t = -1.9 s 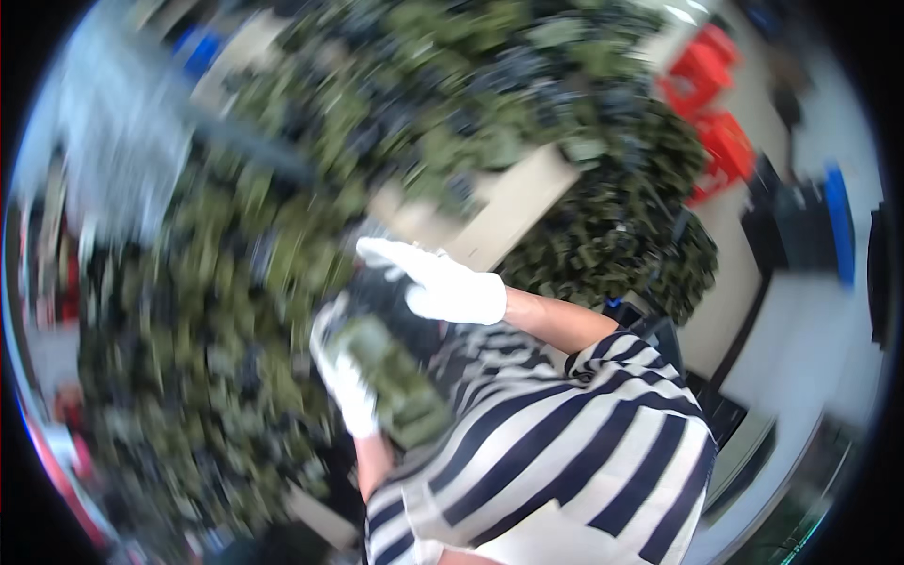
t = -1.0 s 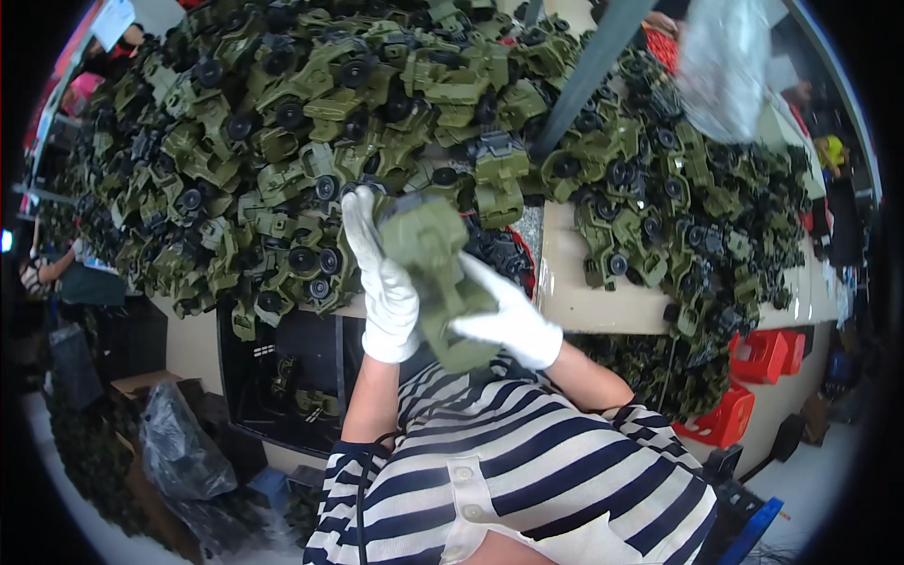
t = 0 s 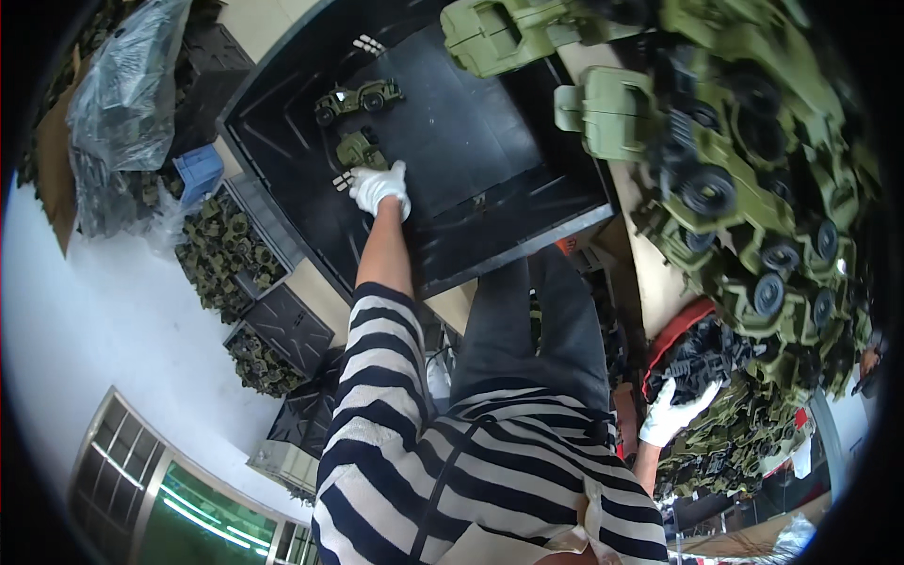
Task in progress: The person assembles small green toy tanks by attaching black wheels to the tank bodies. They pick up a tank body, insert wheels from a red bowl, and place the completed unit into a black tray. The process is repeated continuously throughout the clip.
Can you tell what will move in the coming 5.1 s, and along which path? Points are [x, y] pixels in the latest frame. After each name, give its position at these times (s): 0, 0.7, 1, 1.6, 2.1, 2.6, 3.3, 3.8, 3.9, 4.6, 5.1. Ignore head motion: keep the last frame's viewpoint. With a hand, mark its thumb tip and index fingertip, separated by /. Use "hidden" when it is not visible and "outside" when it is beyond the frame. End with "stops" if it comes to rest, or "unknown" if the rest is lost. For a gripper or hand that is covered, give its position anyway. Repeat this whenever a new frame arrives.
green toy jeep: [363, 155] [410, 157] [506, 296] [688, 473] [699, 486] [705, 502] [706, 503] [710, 507] [709, 521] [702, 489] [696, 470]
black plastic grille piece: hidden hidden hidden [708, 400] [742, 412] [726, 404] [732, 383] [747, 416] [745, 438] [749, 395] [741, 381]
left hand: [405, 164]/[358, 173] [407, 142]/[416, 141] [480, 223]/[488, 199] [679, 429]/[700, 377] [682, 450]/[706, 393] [697, 462]/[711, 412] [702, 464]/[717, 417] [708, 484]/[754, 389] [707, 503]/[757, 406] [721, 414]/[761, 377] [729, 400]/[752, 351]
right hand: [674, 377]/[717, 380] [666, 377]/[700, 376] [679, 362]/[702, 360] [733, 394]/[733, 380] [748, 406]/[751, 401] [724, 422]/[736, 376] [720, 409]/[734, 373] [751, 428]/[749, 410] [747, 437]/[750, 414] [751, 409]/[753, 384] [746, 400]/[745, 374]

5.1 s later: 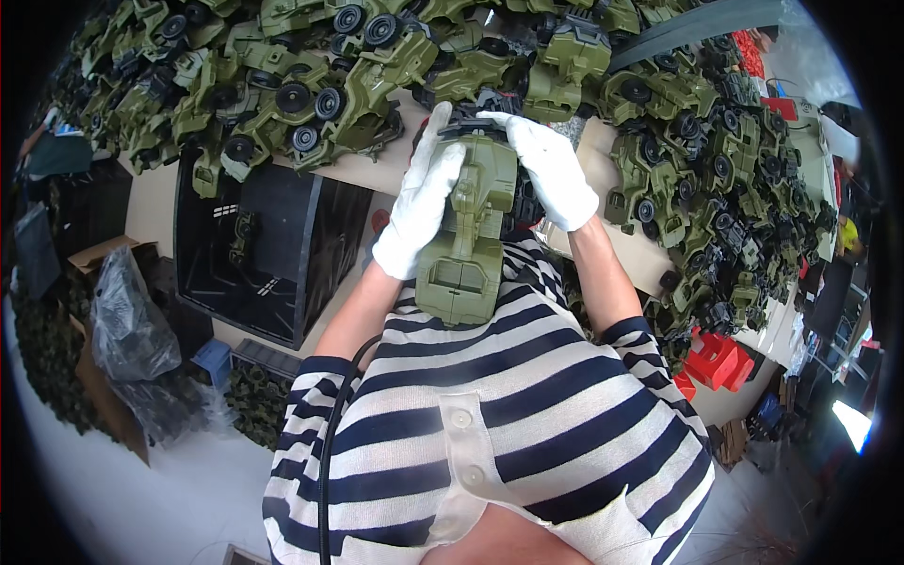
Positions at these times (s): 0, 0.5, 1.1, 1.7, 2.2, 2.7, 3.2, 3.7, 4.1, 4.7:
green toy jeep: [242, 240] [242, 240] [242, 240] [242, 240] [248, 226] [276, 247] [399, 203] [406, 227] [453, 226] [448, 225]
left hand: [455, 153]/[442, 109] [459, 156]/[456, 117] [450, 155]/[457, 124] [253, 236]/[257, 232] [260, 240]/[241, 234] [287, 253]/[280, 242] [355, 208]/[324, 150] [407, 215]/[392, 169] [467, 240]/[456, 144] [455, 242]/[464, 151]
right hand: [505, 130]/[485, 122] [505, 150]/[486, 129] [469, 192]/[489, 131] [528, 142]/[562, 96] [520, 195]/[548, 152] [486, 192]/[506, 144] [421, 243]/[432, 177] [534, 145]/[533, 139] [558, 153]/[533, 145] [508, 129]/[505, 127]

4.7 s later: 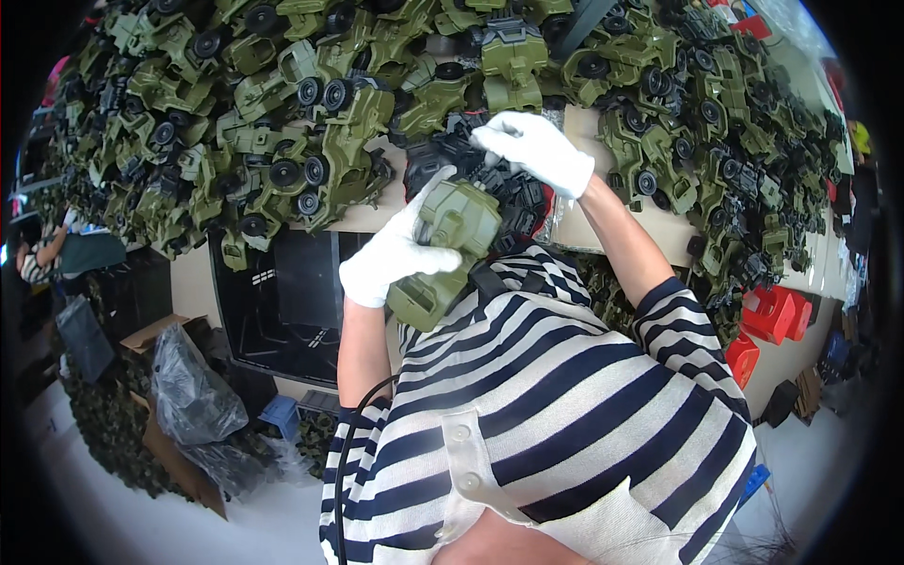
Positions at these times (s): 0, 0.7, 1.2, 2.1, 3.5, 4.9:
green toy jeep: [444, 254] [379, 296] [428, 277] [438, 265] [435, 277] outside
black plastic grille piece: hidden hidden [472, 189] [468, 167] [432, 199] hidden
left hand: [455, 268]/[449, 178] [384, 299]/[389, 224] [441, 273]/[446, 204] [447, 234]/[452, 193] [434, 232]/[420, 189] [371, 234]/[370, 226]
right hand: [478, 147]/[480, 144] [440, 150]/[425, 140] [483, 202]/[460, 168] [492, 181]/[468, 157] [443, 230]/[435, 177] outside

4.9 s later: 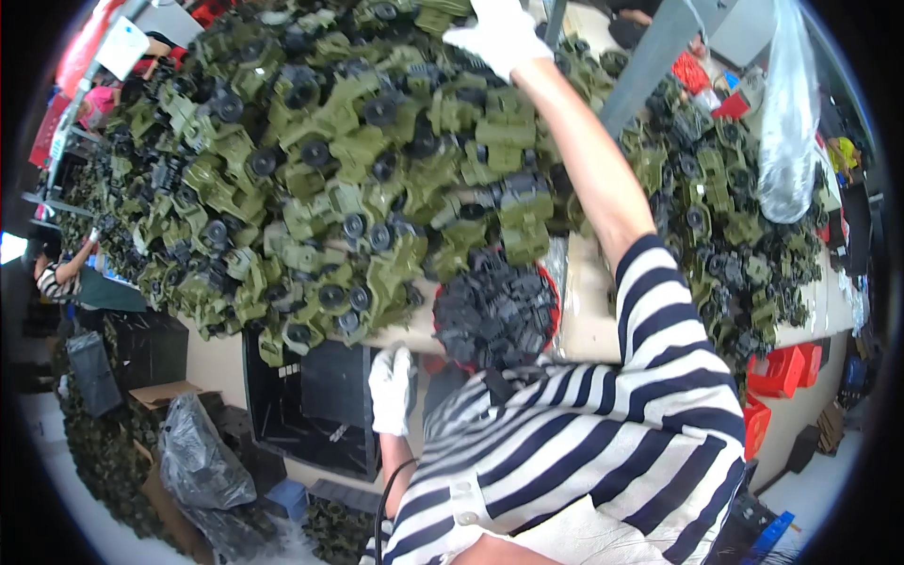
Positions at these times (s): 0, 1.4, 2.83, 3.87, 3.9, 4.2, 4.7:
green toy jeep with black grille: [524, 219] [514, 201] [548, 197] [503, 232] [503, 231] [508, 225] [522, 225]
red bowl of black parts: [496, 312] [496, 312] [501, 317] [498, 316] [497, 317] [497, 315] [497, 334]
left hand: [402, 352]/[400, 344] [435, 337]/[448, 332] [509, 314]/[491, 293] [456, 372]/[453, 350] [458, 373]/[454, 352] [483, 369]/[465, 347] [477, 387]/[473, 361]
right hand: [455, 25]/outside [511, 252]/[545, 213] [570, 246]/[574, 221] [499, 248]/[507, 209] [501, 245]/[507, 211] [522, 218]/[519, 210] [530, 216]/[532, 199]

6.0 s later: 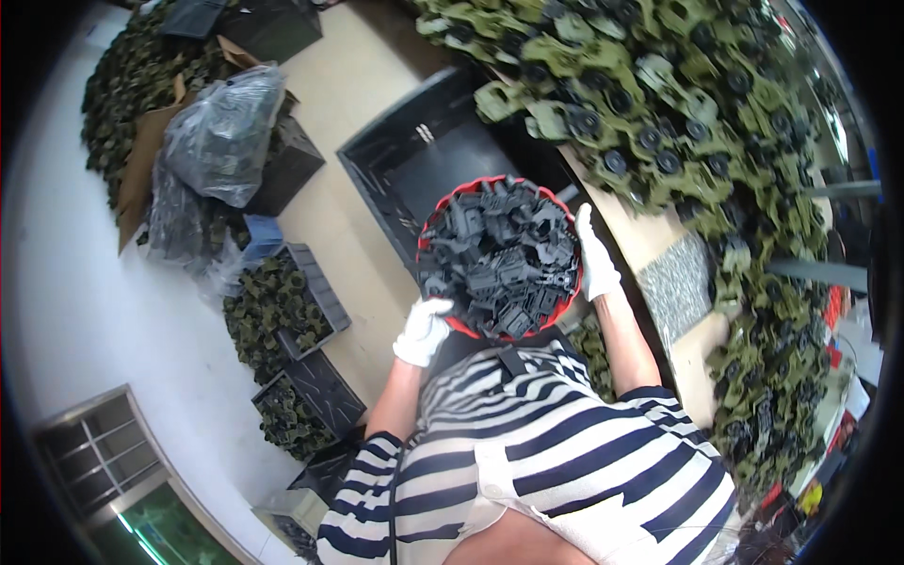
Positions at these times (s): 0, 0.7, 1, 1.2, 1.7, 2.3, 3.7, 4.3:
red bowl of black parts: [499, 258] [276, 261] [237, 264] [245, 258] [254, 262] [238, 236] [238, 250] [243, 256]
large black plastic crate: [445, 169] [445, 203] [447, 228] [451, 234] [408, 187] [393, 146] [403, 98] [355, 104]
left hand: [448, 304]/[454, 271] [252, 316]/[251, 290] [225, 319]/[228, 295] [236, 321]/[236, 300] [244, 314]/[246, 288] [240, 296]/[241, 268] [235, 315]/[238, 278] [240, 299]/[247, 276]
right hand: [586, 206]/[550, 214] [500, 238]/[500, 244] [497, 228]/[500, 233] [500, 238]/[499, 237] [470, 262]/[469, 262] [451, 209]/[446, 206] [418, 141]/[422, 143] [374, 162]/[386, 173]

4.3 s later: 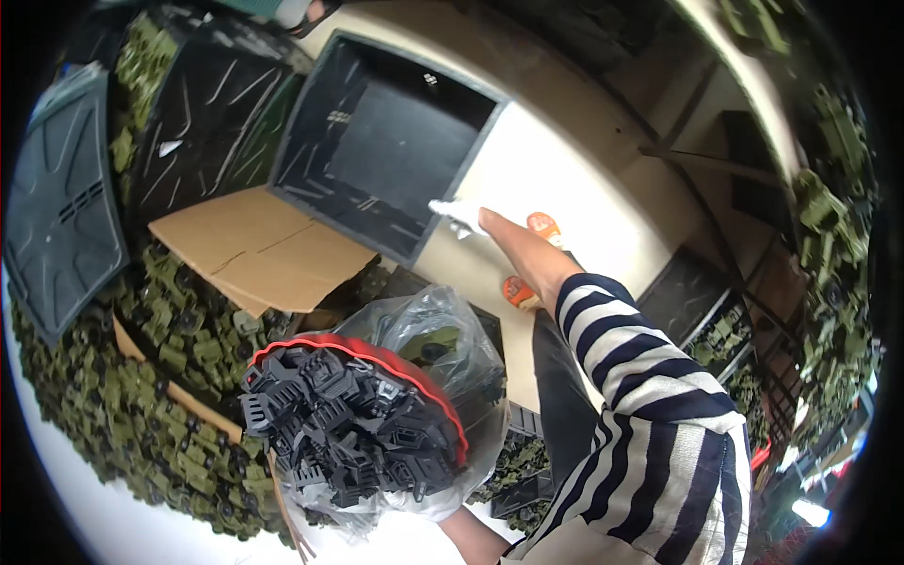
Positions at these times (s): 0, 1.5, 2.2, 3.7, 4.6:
red bowl of black parts: [353, 420] [377, 99] outside outside outside
large black plastic crate: [384, 144] [360, 148] stops
left hand: [389, 476]/[373, 439] [380, 303]/[375, 222] [382, 83]/[388, 49] outside [468, 32]/[482, 45]
right hand: [432, 204]/[445, 208] outside outside outside unknown

